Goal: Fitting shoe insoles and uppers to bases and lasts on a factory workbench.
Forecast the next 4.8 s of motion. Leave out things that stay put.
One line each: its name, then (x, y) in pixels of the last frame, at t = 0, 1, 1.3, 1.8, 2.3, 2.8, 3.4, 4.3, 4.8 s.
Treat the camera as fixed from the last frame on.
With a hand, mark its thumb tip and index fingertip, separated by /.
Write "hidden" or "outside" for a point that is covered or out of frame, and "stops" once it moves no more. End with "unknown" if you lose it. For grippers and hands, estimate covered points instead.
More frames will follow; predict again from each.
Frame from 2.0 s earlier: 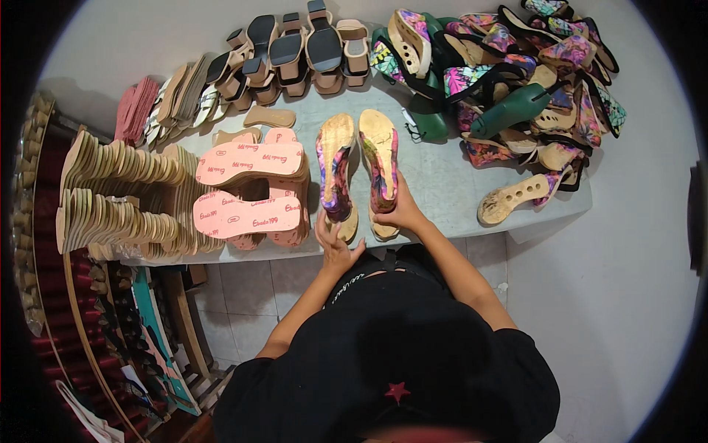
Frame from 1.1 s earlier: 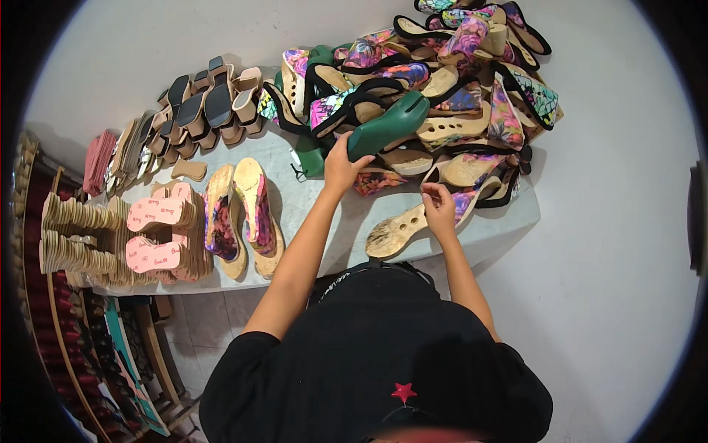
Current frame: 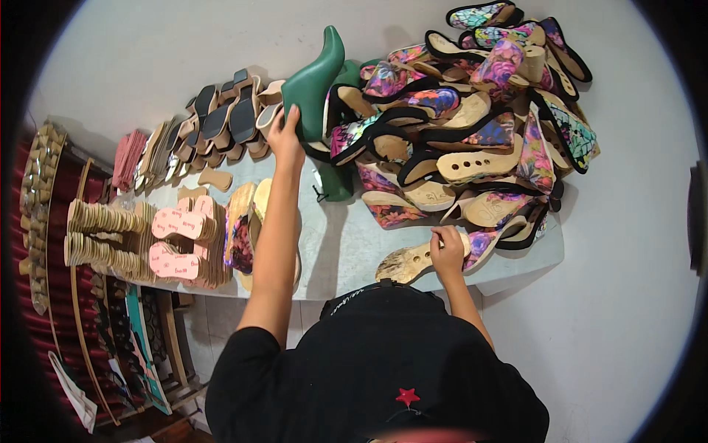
green plastic shoe last: (313, 86) (350, 64) stops
teal patterned wedge base with holes: (418, 258) (421, 258) (419, 258) (366, 248) (332, 236) (330, 232) (375, 232) (408, 45) (398, 52)
pink floral wedge base: (262, 199) (262, 199) (262, 199) (262, 199) (262, 199) (262, 199) (254, 243) (261, 228) (261, 229)
left hand: (293, 109)/(293, 105) (357, 140)/(349, 131) (369, 215)/(361, 202) (352, 265)/(351, 248) (334, 284)/(318, 264) (304, 279)/(272, 254) (296, 279)/(266, 259) (279, 254)/(264, 251) (273, 229)/(263, 217)
right hand: (436, 235)/(436, 231) (423, 247)/(427, 238) (440, 260)/(434, 232) (399, 246)/(387, 215) (330, 250)/(340, 231) (316, 248)/(342, 230) (367, 244)/(369, 227) (425, 44)/(441, 34) (287, 226)/(298, 204)

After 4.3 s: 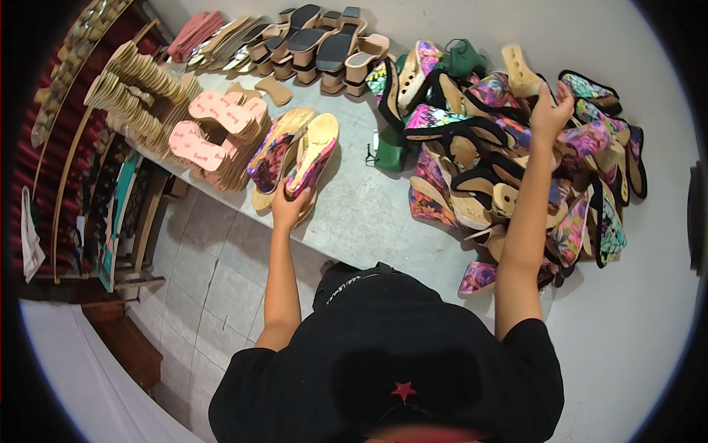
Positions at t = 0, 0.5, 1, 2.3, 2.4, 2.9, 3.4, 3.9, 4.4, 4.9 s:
pink floral wedge base: (313, 154) (317, 157) (319, 153) (328, 189) (327, 189) (329, 192) (312, 201) (299, 194) stops
floral wedge base with tan footbed: (302, 203) (301, 209) (303, 209) (371, 216) (372, 217) (370, 219) (347, 195) (325, 170) stops
left hand: (305, 188)/(289, 179) (313, 162)/(307, 147) (317, 175)/(314, 150) (345, 229)/(336, 206) (341, 239)/(328, 206) (329, 208)/(323, 185) (308, 217)/(304, 204) (304, 217)/(292, 205) stops
right hand: (541, 85)/(556, 86) (327, 166)/(345, 152) (325, 159)/(345, 145) (342, 191)/(336, 182) (342, 194)/(337, 182) (379, 239)/(388, 199) (373, 182)/(362, 162) (339, 149)/(329, 139) (337, 150)/(326, 138) (340, 162)/(333, 133)

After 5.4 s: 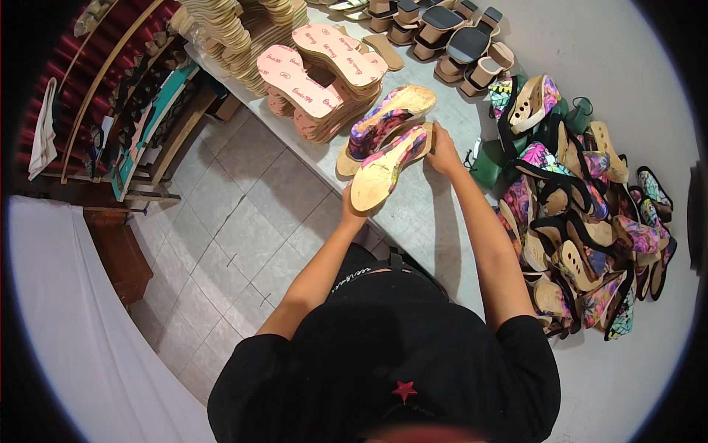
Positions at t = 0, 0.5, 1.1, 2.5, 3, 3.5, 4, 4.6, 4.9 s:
pink floral wedge base: (388, 168) (391, 166) (391, 169) (400, 166) (402, 165) (404, 168) (399, 165) (400, 158) (400, 158)
floral wedge base with tan footbed: (417, 148) (424, 144) (424, 147) (428, 140) (433, 140) stops
left hand: (376, 186)/(376, 171) (355, 186)/(345, 170) (371, 166)/(346, 135) (373, 167)/(348, 135) (374, 168)/(349, 137) (371, 171)/(349, 139) (366, 174)/(346, 139) (391, 201)/(393, 202) (471, 201)/(477, 193)
right hand: (427, 152)/(436, 120) (427, 163)/(444, 145) (431, 145)/(440, 148) (440, 125)/(438, 128) (446, 128)/(442, 128) (448, 131)/(446, 131) (444, 131)/(443, 132) (471, 169)/(503, 166) (480, 185)/(502, 172)

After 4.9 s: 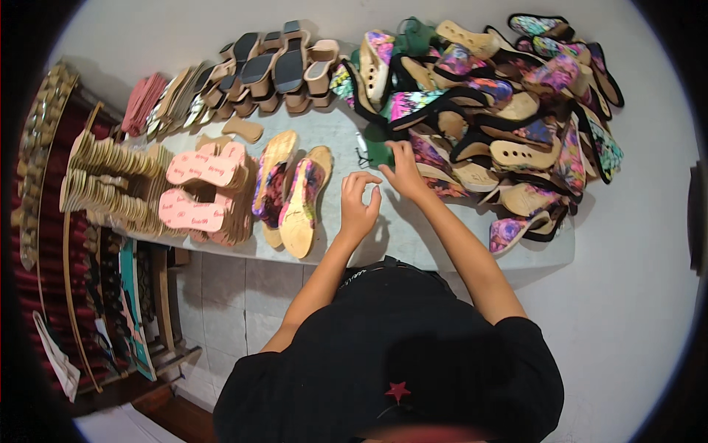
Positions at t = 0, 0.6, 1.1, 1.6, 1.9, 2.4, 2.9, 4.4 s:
orange floral wedge base: (441, 183) (439, 188) (394, 210) (346, 202) (345, 205) (374, 216) (359, 216) (336, 211)
left hand: (379, 192)/(377, 183) (429, 186)/(414, 169) (377, 233)/(357, 219) (359, 235)/(336, 234) (354, 227)/(332, 216) (361, 181)/(350, 159) (347, 254)/(338, 249) (353, 250)/(332, 236)
right hand: (385, 169)/(394, 143) (482, 185)/(477, 201) (459, 193)/(463, 208) (465, 186)/(459, 197) (461, 193)/(452, 210) (380, 212)/(366, 186) (366, 214)/(350, 178) (361, 194)/(364, 168)

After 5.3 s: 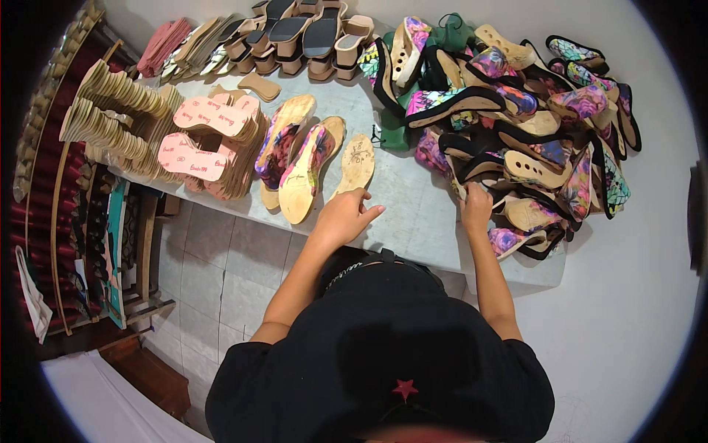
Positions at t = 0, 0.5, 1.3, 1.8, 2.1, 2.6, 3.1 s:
orange floral wedge base: (353, 172) (353, 172) (353, 172) (353, 172) (353, 172) (353, 184) (337, 169)
purple and red floral wedge base: (442, 161) (429, 214) (353, 183) (342, 218) (340, 211) (350, 202) (377, 201)
left hand: (381, 210)/(365, 203) (397, 225)/(389, 181) (359, 215)/(336, 187) (338, 248)/(327, 219) (333, 236)/(322, 224) (323, 218)/(325, 214) (350, 224)/(364, 216)
right hand: (462, 199)/(468, 187) (466, 202)/(459, 191) (371, 202)/(373, 168) (363, 188)/(365, 158) (362, 183)/(364, 155) (357, 172)/(367, 177) (359, 186)/(367, 182)

